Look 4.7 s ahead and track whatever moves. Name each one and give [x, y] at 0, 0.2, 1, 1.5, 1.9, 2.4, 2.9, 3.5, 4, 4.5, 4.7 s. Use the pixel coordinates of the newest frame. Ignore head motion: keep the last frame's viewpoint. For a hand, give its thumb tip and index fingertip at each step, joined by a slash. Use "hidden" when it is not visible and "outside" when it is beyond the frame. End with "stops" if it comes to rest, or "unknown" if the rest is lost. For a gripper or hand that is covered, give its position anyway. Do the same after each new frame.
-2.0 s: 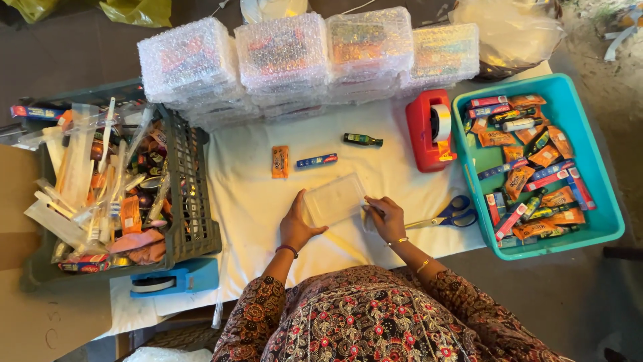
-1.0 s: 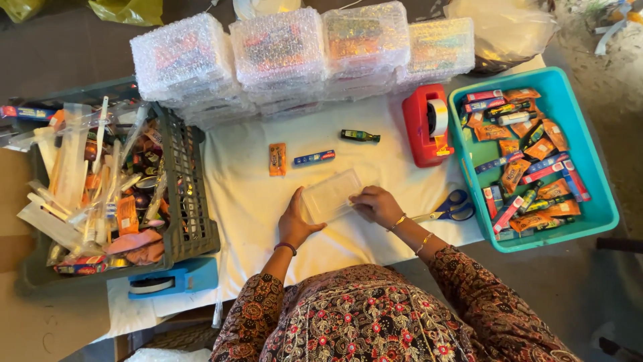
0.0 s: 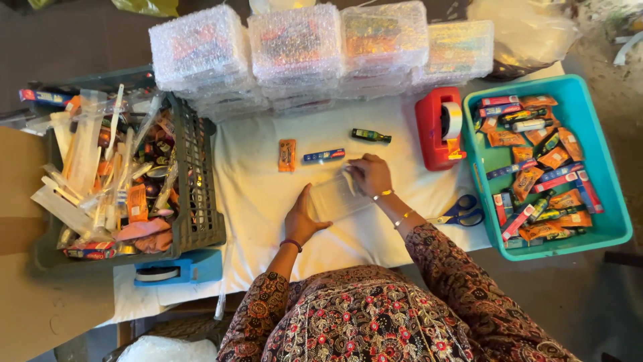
clear hinged plastic box: [339, 195] [344, 205] [351, 193] [343, 193] [352, 191] [348, 189] [351, 191] [349, 193] [343, 186] [347, 193] [347, 191]
small grey wiping cloth: [352, 180] [365, 187] [372, 194] [361, 195] [345, 212] [341, 215] [372, 195] [353, 173] [346, 191] [359, 183] [350, 190]
left hand: [331, 225]/[307, 183] [340, 235]/[318, 191] [352, 206]/[342, 182] [345, 207]/[333, 188] [343, 209]/[339, 183] [338, 209]/[332, 185] [345, 208]/[330, 188] [363, 211]/[346, 184] [353, 204]/[342, 174] [358, 207]/[349, 179] [359, 206]/[351, 178]
right hand: [347, 170]/[349, 164] [367, 175]/[368, 170] [369, 186]/[371, 183] [360, 194]/[361, 185] [347, 203]/[349, 197] [344, 208]/[346, 201] [371, 175]/[367, 172] [363, 162]/[360, 161] [343, 200]/[342, 191] [358, 190]/[356, 184] [346, 206]/[343, 199]

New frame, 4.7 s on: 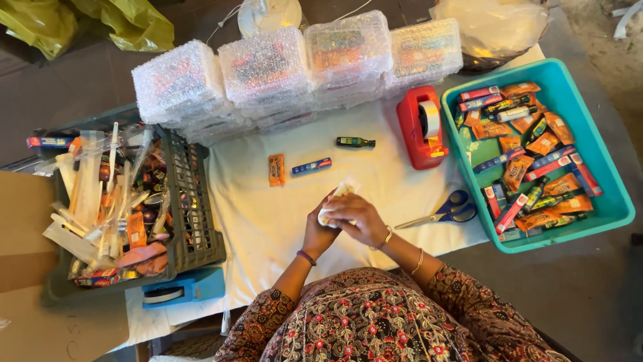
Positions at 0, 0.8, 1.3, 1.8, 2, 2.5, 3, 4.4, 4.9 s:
small grey wiping cloth: [335, 204] [342, 195] [359, 190] [353, 177] [328, 204] [344, 195] [336, 197] [355, 184] [350, 188]
left hand: [347, 218]/[337, 192] [347, 224]/[337, 202] [347, 220]/[336, 191] [340, 221]/[330, 189] [338, 219]/[326, 201] [340, 218]/[335, 195] [342, 216]/[337, 200] stops
right hand: [333, 220]/[328, 213] [333, 214]/[337, 208] [351, 181]/[349, 178] [357, 167]/[349, 171] [326, 199]/[326, 191] [338, 197]/[337, 189] [334, 196]/[334, 187] [355, 183]/[350, 183] [349, 190]/[344, 189]

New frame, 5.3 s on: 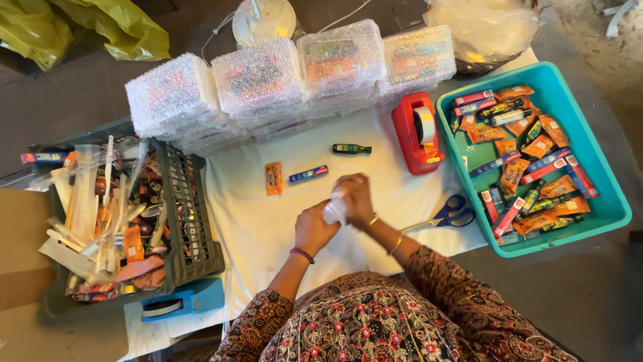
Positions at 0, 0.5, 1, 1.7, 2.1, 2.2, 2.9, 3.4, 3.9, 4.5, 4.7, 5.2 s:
clear hinged plastic box: [336, 208] [338, 201] [329, 206] [331, 205] [326, 201] [319, 203] [328, 205] [331, 206] [333, 209] [319, 211] stops
small grey wiping cloth: [347, 187] [351, 180] [352, 179] [354, 178] [338, 190] hidden hidden hidden [344, 191] [325, 206] stops
left hand: [340, 223]/[332, 206] [336, 223]/[331, 199] [332, 220]/[327, 206] [334, 233]/[315, 199] [335, 217]/[314, 188] [334, 216]/[323, 202] [335, 216]/[325, 200] [339, 217]/[330, 201] [336, 224]/[326, 202] [329, 219]/[320, 204] stops
right hand: [340, 194]/[334, 194] [353, 178]/[346, 178] [325, 204]/[323, 197] [363, 160]/[344, 178] [329, 189]/[333, 183] [318, 207]/[322, 198] [326, 186]/[327, 184] [324, 187]/[329, 188] [346, 177]/[333, 189] [318, 199]/[321, 194] [321, 195]/[324, 194] [321, 193]/[323, 194]

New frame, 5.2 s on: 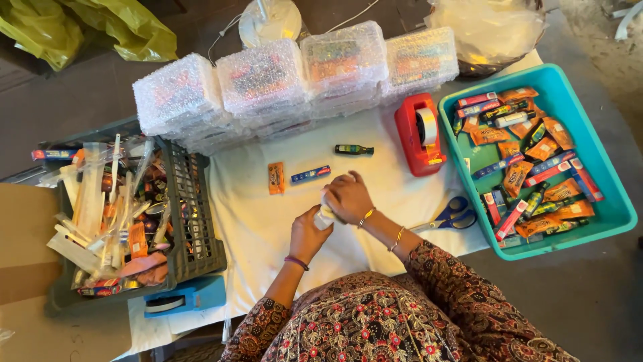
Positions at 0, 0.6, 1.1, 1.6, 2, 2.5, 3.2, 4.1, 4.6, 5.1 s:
clear hinged plastic box: [325, 214] [327, 206] [333, 207] [326, 216] [330, 211] [332, 199] [340, 203] [328, 197] stops
small grey wiping cloth: [329, 209] [359, 169] [338, 194] [328, 217] [340, 201] [352, 180] hidden [393, 184] stops
left hand: [333, 225]/[321, 210] [331, 230]/[315, 207] [346, 227]/[331, 204] [336, 228]/[326, 212] [335, 229]/[326, 203] [333, 220]/[325, 194] [341, 231]/[325, 196] [277, 176]/[270, 160] [290, 228]/[274, 209] [300, 252]/[287, 230]
right hand: [324, 196]/[326, 197] [366, 147]/[353, 160] [328, 195]/[330, 191] [317, 206]/[313, 194] [327, 191]/[323, 184] [348, 168]/[352, 173] [347, 219]/[345, 173] [361, 226]/[352, 179] [400, 147]/[400, 141] [464, 52]/[464, 52]

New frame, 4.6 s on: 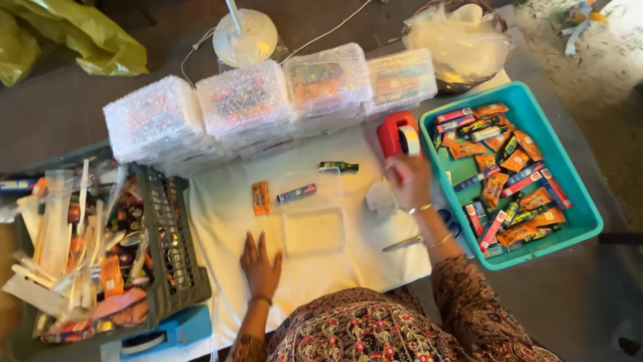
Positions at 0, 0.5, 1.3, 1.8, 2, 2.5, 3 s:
clear hinged plastic box: [311, 217] [311, 217] [311, 217] [311, 217] [319, 222] [234, 265] [238, 268]
small clear plastic pouch: hidden hidden [449, 76] [465, 94] [436, 136] [330, 234] [320, 235]
left hand: [280, 252]/[262, 233] [290, 276]/[276, 254] [292, 276]/[278, 255] [315, 266]/[306, 240] [313, 259]/[310, 250] [257, 295]/[247, 284] [327, 256]/[315, 232]
right hand: [389, 169]/[388, 163] [443, 73]/[443, 72] [443, 70]/[444, 70] [487, 88]/[491, 86] [454, 137]/[462, 127] [342, 217]/[342, 214] [330, 233]/[333, 222]

